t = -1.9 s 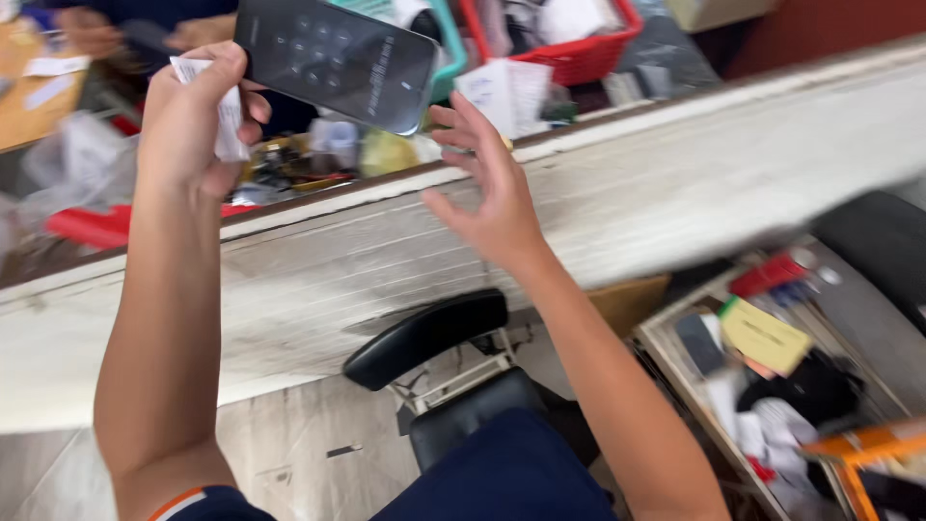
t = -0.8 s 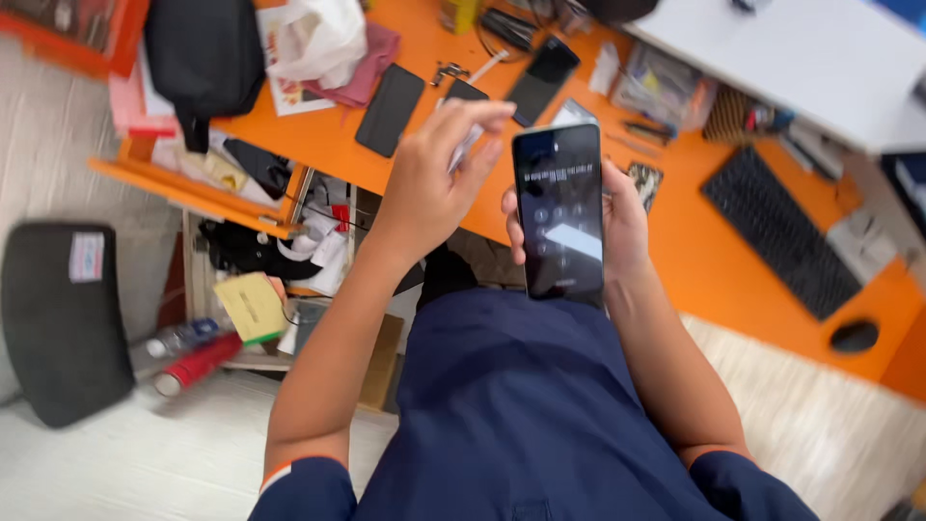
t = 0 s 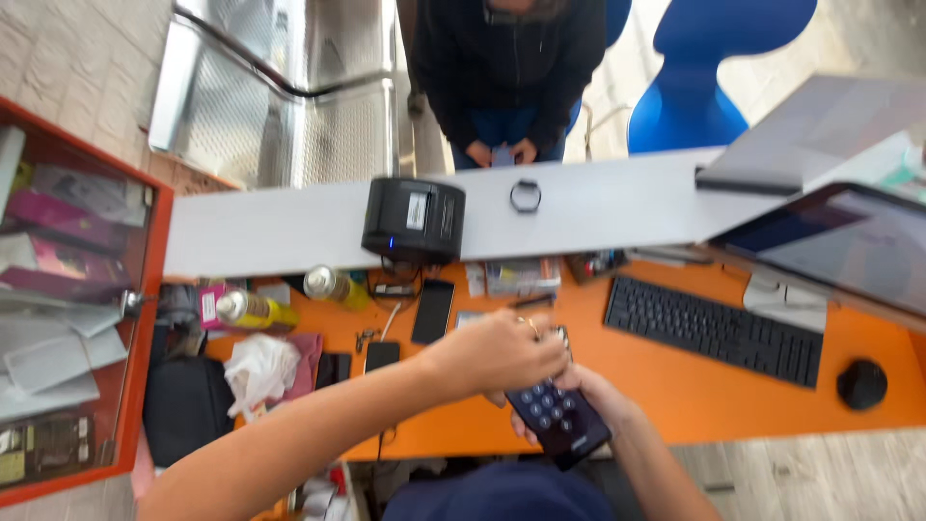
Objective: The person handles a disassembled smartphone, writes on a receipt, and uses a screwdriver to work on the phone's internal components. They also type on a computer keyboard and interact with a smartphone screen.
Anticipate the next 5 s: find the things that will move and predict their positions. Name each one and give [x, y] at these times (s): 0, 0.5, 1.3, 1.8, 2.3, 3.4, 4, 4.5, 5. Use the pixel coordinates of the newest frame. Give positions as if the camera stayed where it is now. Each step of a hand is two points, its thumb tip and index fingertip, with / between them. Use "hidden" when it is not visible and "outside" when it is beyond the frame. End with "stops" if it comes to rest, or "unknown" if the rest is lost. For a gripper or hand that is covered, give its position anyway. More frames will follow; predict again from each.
black smartphone with lit keypad screen: [557, 412] [502, 223] [305, 225] [303, 225] [308, 242] stops
white paper receipt: hidden hidden hidden hidden [326, 181] [477, 319] [524, 344] [597, 322] [573, 322]
left hand: [511, 400]/[553, 361] [474, 274]/[464, 216] [335, 244]/[291, 249] [334, 246]/[285, 243] [325, 170]/[320, 163] [454, 317]/[453, 322] [513, 375]/[498, 359] [395, 227]/[373, 232] [364, 198]/[361, 207]
right hand: [556, 389]/[508, 414] [589, 258]/[526, 246] [455, 339]/[437, 336] [463, 345]/[443, 338] [485, 305]/[467, 295] [503, 329]/[500, 310] [533, 336]/[539, 319] [603, 303]/[598, 303] [578, 315]/[620, 272]

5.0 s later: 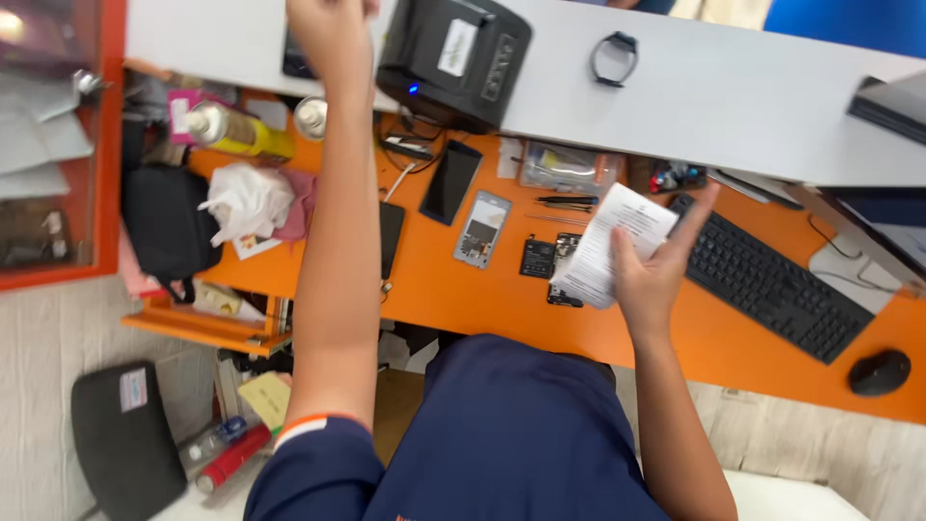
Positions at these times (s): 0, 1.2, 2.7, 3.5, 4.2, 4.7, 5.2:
white paper receipt: [613, 243] [581, 368] [554, 321] [529, 353] [557, 342] [548, 351] [610, 342]
left hand: outside/[361, 4] [563, 377]/[562, 375] [519, 360]/[511, 365] [512, 339]/[513, 315] [533, 358]/[530, 345] [524, 359]/[527, 350] [569, 356]/[565, 350]
right hand: [623, 236]/[704, 197] [597, 349]/[595, 367] [578, 311]/[564, 323] [541, 333]/[567, 288] [574, 322]/[593, 295] [577, 327]/[577, 326] [618, 328]/[633, 305]

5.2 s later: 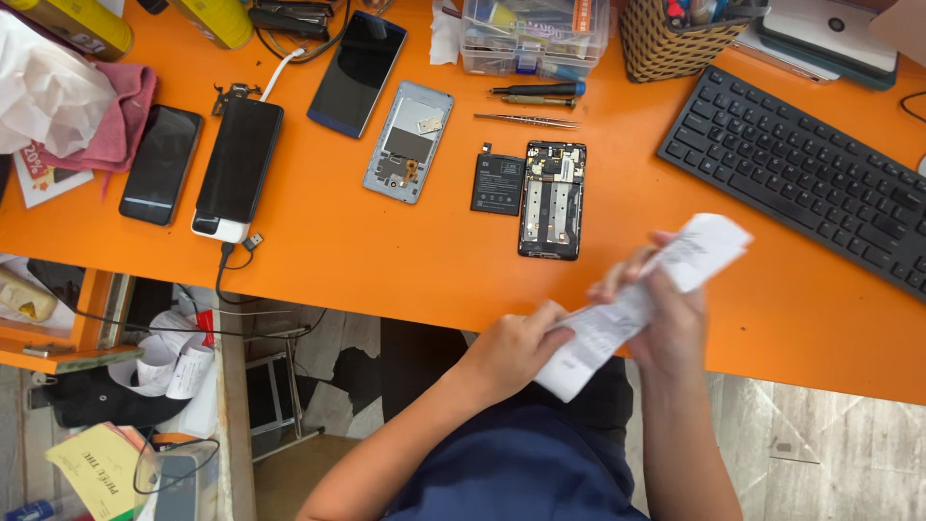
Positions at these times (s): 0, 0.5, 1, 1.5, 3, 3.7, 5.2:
white paper receipt: [639, 304] [724, 340] [534, 369] [545, 337] [610, 256] [624, 264] [700, 276]
black stapler: [294, 19] [294, 19] [294, 19] hidden [503, 245] [498, 216] hidden
left hand: [568, 340]/[560, 333] [514, 313]/[523, 308] [236, 359]/[252, 352] [351, 385]/[350, 399] [514, 274]/[510, 221] [509, 240]/[510, 189] [694, 370]/[703, 315]
right hand: [652, 272]/[674, 230] [716, 308]/[712, 321] [537, 362]/[544, 375] [536, 336]/[552, 344] [613, 245]/[609, 256] [646, 275]/[630, 254] [724, 210]/[725, 165]

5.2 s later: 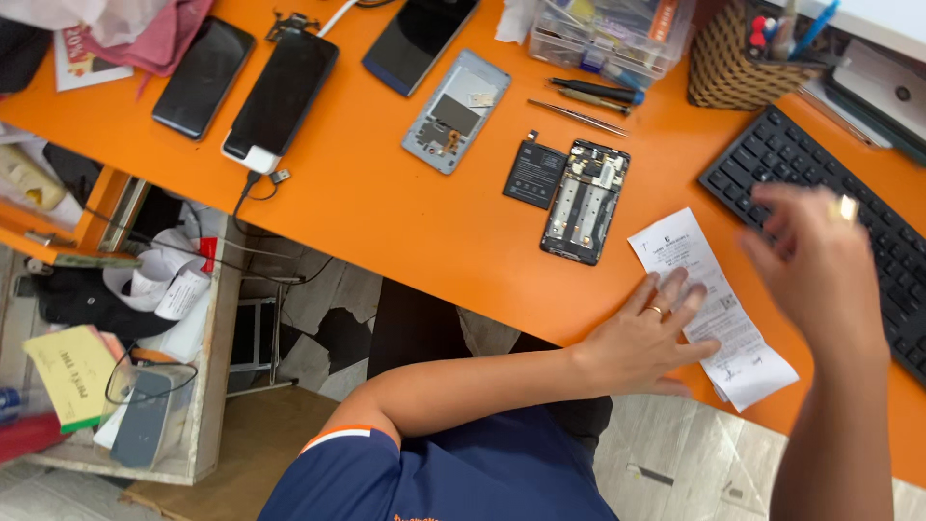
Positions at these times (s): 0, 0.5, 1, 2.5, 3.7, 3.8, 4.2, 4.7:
white paper receipt: [712, 307] [704, 308] [703, 306] [694, 321] stops
blue ballpoint pen: [815, 29] [851, 102] [888, 175] [739, 257] [744, 258] [740, 262] [754, 259] [754, 259]
left hand: [685, 396]/[707, 345] [651, 390]/[716, 351] stops
right hand: [751, 247]/[762, 203] [803, 43]/[836, 60] outside [680, 256]/[664, 265] [688, 260]/[676, 263] [687, 259]/[674, 261] [696, 256]/[685, 260] [700, 254]/[687, 257]

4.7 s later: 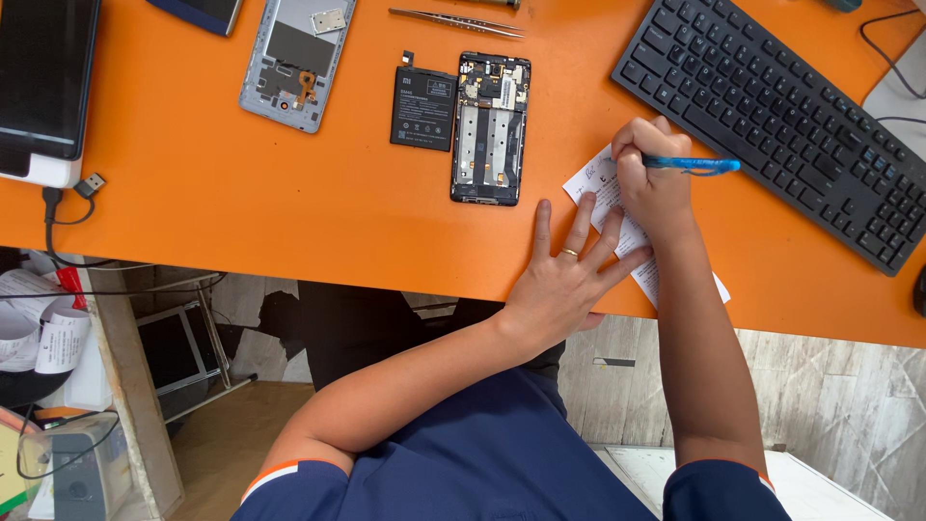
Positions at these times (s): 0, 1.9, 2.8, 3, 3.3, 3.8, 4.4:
white paper receipt: [632, 240] [253, 296] hidden hidden hidden hidden hidden
blue ballpoint pen: [683, 164] [435, 257] [375, 290] [375, 290] [342, 288] [307, 281] outside
left hand: [596, 316]/[649, 253] [266, 321]/[251, 301] outside unknown
right hand: [627, 161]/[614, 167] [401, 267]/[391, 240] [379, 299]/[353, 277] [380, 296]/[358, 296] [343, 308]/[340, 310] [343, 304]/[312, 235] [659, 249]/[690, 216]

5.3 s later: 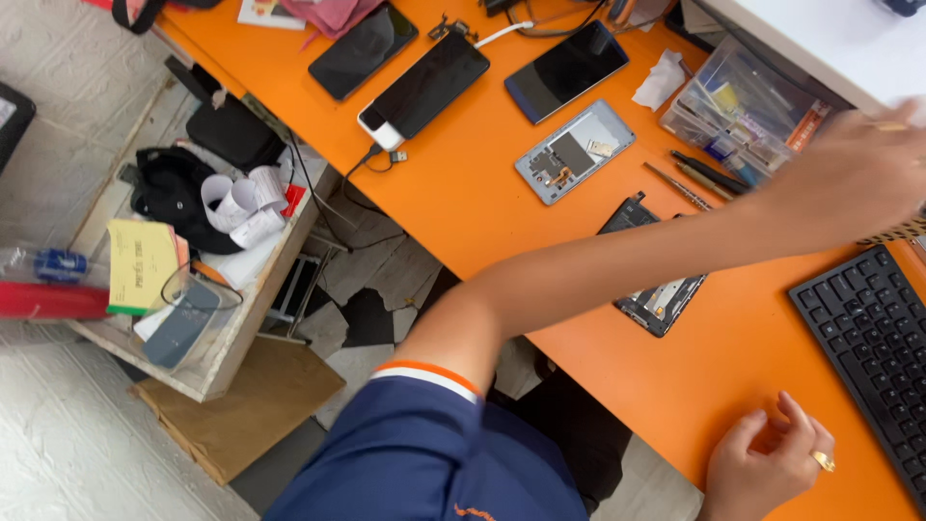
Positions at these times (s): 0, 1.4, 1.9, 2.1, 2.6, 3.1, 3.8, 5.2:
slim black and brass screwdriver: [705, 181] [744, 174] [725, 189] [723, 192] [736, 200] [723, 191] [731, 200] hidden
right hand: [768, 427]/[784, 405] [711, 260]/[732, 234] [677, 267]/[715, 239] [677, 268]/[715, 238] [678, 268]/[716, 238] [679, 267]/[716, 237] [680, 268]/[716, 238] [647, 306]/[691, 275]

